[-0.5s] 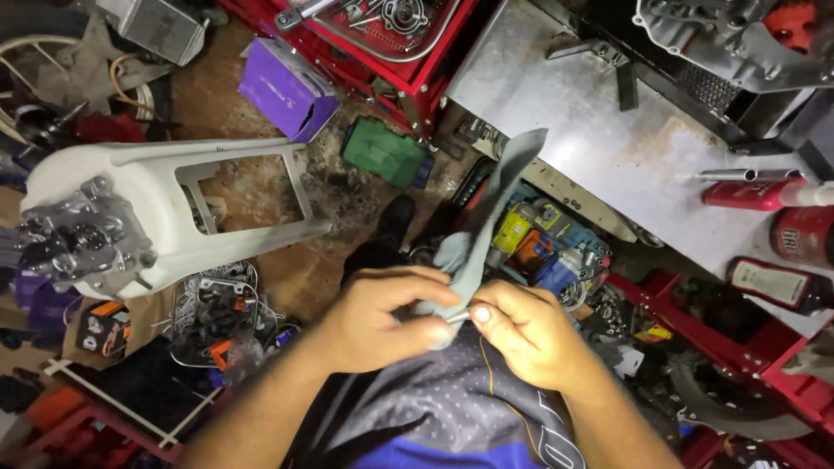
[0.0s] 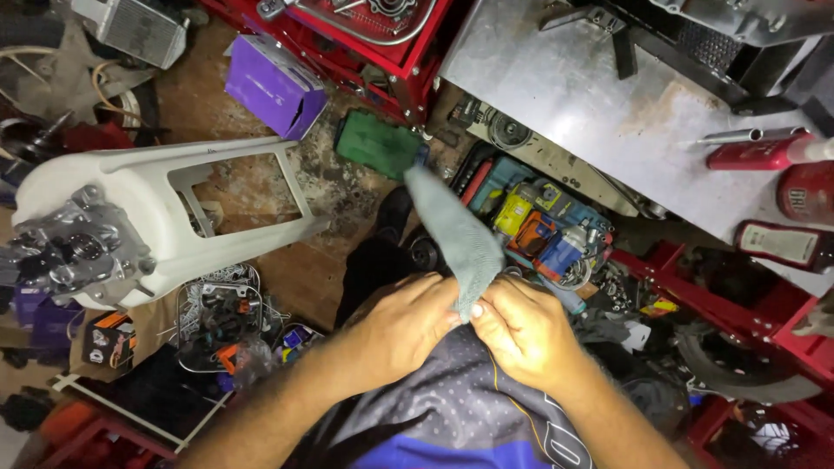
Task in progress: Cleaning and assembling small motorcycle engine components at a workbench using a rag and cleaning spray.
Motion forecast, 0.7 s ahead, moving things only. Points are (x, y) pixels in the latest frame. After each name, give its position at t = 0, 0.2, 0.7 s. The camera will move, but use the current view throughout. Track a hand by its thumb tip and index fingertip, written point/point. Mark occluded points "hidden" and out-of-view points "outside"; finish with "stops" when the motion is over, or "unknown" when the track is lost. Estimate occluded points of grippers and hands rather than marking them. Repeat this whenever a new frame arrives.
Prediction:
grey-green rag: (461, 248) (463, 265) (473, 269)
left hand: (461, 318)/(468, 296) (456, 313)/(443, 304) (494, 332)/(455, 319)
right hand: (475, 305)/(478, 309) (470, 318)/(465, 314) (499, 323)/(505, 340)

